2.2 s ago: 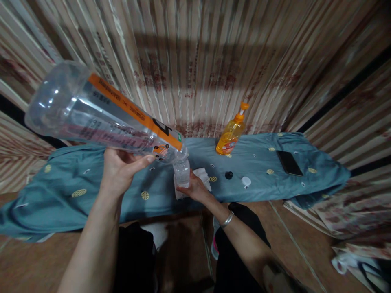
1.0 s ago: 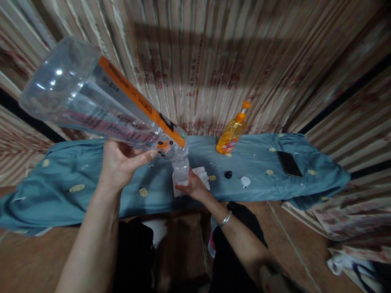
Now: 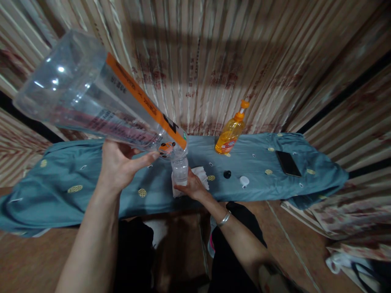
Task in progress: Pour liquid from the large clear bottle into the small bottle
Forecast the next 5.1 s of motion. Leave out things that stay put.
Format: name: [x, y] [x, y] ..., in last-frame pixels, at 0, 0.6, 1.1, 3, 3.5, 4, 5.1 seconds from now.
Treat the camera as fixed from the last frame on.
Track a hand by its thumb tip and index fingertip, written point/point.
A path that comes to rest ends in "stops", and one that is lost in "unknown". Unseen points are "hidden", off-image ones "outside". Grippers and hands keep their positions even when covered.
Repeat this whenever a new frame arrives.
large clear bottle with orange label: [109, 103] [106, 128] [135, 156] stops
small clear bottle with pink label: [180, 171] [179, 171] [179, 170] [180, 167] [168, 171] [156, 175] [181, 169]
white paper tissue: [197, 176] [197, 176] [197, 176] [197, 176] [185, 184] [171, 182] [190, 179]
left hand: [162, 153]/[149, 140] [144, 154]/[131, 145] [136, 161]/[136, 158] [187, 182]/[173, 160] [177, 184]/[166, 166] [166, 188]/[155, 172] [182, 185]/[175, 167]
right hand: [175, 187]/[179, 166] [175, 186]/[179, 165] [174, 186]/[178, 166] [191, 182]/[196, 161] [190, 177]/[188, 174] [177, 192]/[173, 179] [191, 176]/[193, 166]

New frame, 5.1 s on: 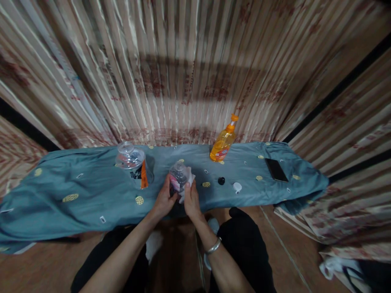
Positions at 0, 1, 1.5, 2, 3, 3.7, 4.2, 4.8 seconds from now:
small clear bottle with pink label: [178, 176] hidden hidden [180, 177] [172, 172] [172, 165] [199, 171] [200, 174]
white paper tissue: [187, 184] [182, 166] [167, 164] [172, 178] [180, 203] [170, 188] stops
black bottle cap: [221, 181] [221, 181] [221, 181] [221, 181] [221, 181] [216, 167] [212, 155] [204, 160]
right hand: [187, 182]/[189, 173] [175, 178]/[187, 162] [169, 180]/[166, 177] unknown

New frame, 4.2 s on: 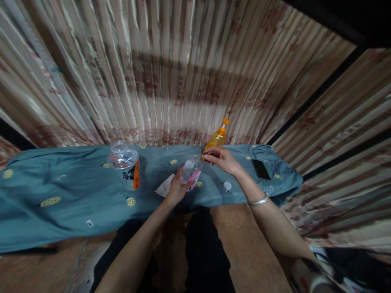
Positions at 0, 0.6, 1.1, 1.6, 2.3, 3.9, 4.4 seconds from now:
small clear bottle with pink label: [191, 172] [193, 175] [193, 177] [193, 178] [192, 178] [218, 160] [211, 168]
white paper tissue: [166, 186] [166, 186] [166, 186] [166, 186] [166, 186] [166, 186] [172, 193]
black bottle cap: [205, 156] [197, 162] [196, 163] [197, 162] [196, 165] [227, 145] [226, 147]
right hand: [203, 157]/[202, 155] [200, 166]/[197, 164] [196, 168]/[194, 162] [194, 168]/[196, 161] [194, 171]/[195, 163] [223, 148]/[225, 139] [225, 188]/[224, 182]

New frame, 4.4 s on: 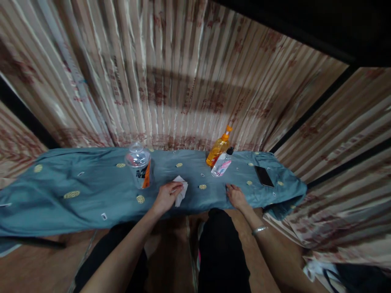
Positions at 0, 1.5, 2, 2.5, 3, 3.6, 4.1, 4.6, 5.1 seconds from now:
large clear bottle with orange label: [140, 167] [142, 170] [142, 169] [142, 169] [141, 169] [150, 170] [151, 172] [152, 174] [155, 175]
white paper tissue: [180, 190] [172, 191] [172, 191] [172, 191] [175, 186] [156, 163] [161, 172] [159, 187] [164, 174]
white bottle cap: hidden [126, 153] [126, 152] [130, 151] [134, 150] [146, 151] [147, 151] [147, 151] [150, 153]
left hand: [182, 187]/[184, 187] [151, 174]/[135, 159] [150, 174]/[134, 160] unknown
right hand: [228, 192]/[227, 186] [143, 157]/[137, 154] [138, 157]/[137, 153] unknown

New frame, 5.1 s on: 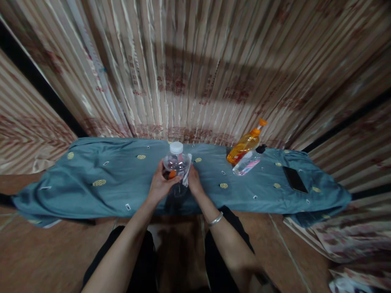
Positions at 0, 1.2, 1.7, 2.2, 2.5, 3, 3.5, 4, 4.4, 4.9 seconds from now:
large clear bottle with orange label: [176, 169] [179, 180] [183, 176] [181, 175] [177, 173] [187, 179] [188, 182] [181, 175] [189, 181] [181, 172]
white paper tissue: [187, 170] [192, 168] [197, 162] [198, 168] [186, 169] [200, 166] [197, 162] [194, 174] [200, 162] [192, 182]
white bottle cap: [176, 147] [182, 146] [186, 147] [183, 146] [170, 146] [186, 152] [183, 152] [177, 146] [187, 156] [176, 146]
left hand: [180, 175]/[169, 161] [176, 175]/[170, 165] [189, 179]/[181, 167] [186, 177]/[176, 161] [185, 176]/[174, 161] [192, 185]/[178, 162] [194, 187]/[185, 170] [185, 177]/[170, 160] [196, 189]/[183, 166] [190, 176]/[174, 158]
right hand: [189, 161]/[179, 166] [194, 161]/[182, 167] [197, 159]/[191, 156] [197, 158]/[191, 164] [189, 166]/[187, 155] [201, 158]/[189, 162] [196, 162]/[189, 155] [193, 165]/[187, 160] [200, 163]/[191, 155] [194, 167]/[189, 158]

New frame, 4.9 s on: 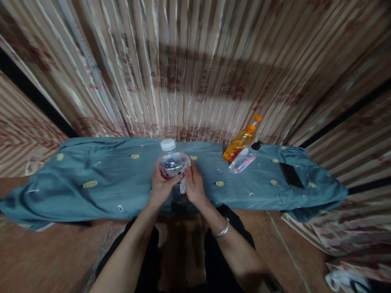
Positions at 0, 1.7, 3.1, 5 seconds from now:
large clear bottle with orange label: [174, 171] [157, 171] hidden [139, 158]
white paper tissue: [184, 181] [184, 181] [186, 173] [178, 159]
white bottle cap: [168, 145] [126, 141] hidden [132, 141]
left hand: [183, 175]/[168, 157] [155, 167]/[142, 156] unknown
right hand: [187, 165]/[183, 156] [179, 172]/[168, 179] [187, 167]/[180, 156] [177, 167]/[173, 161]

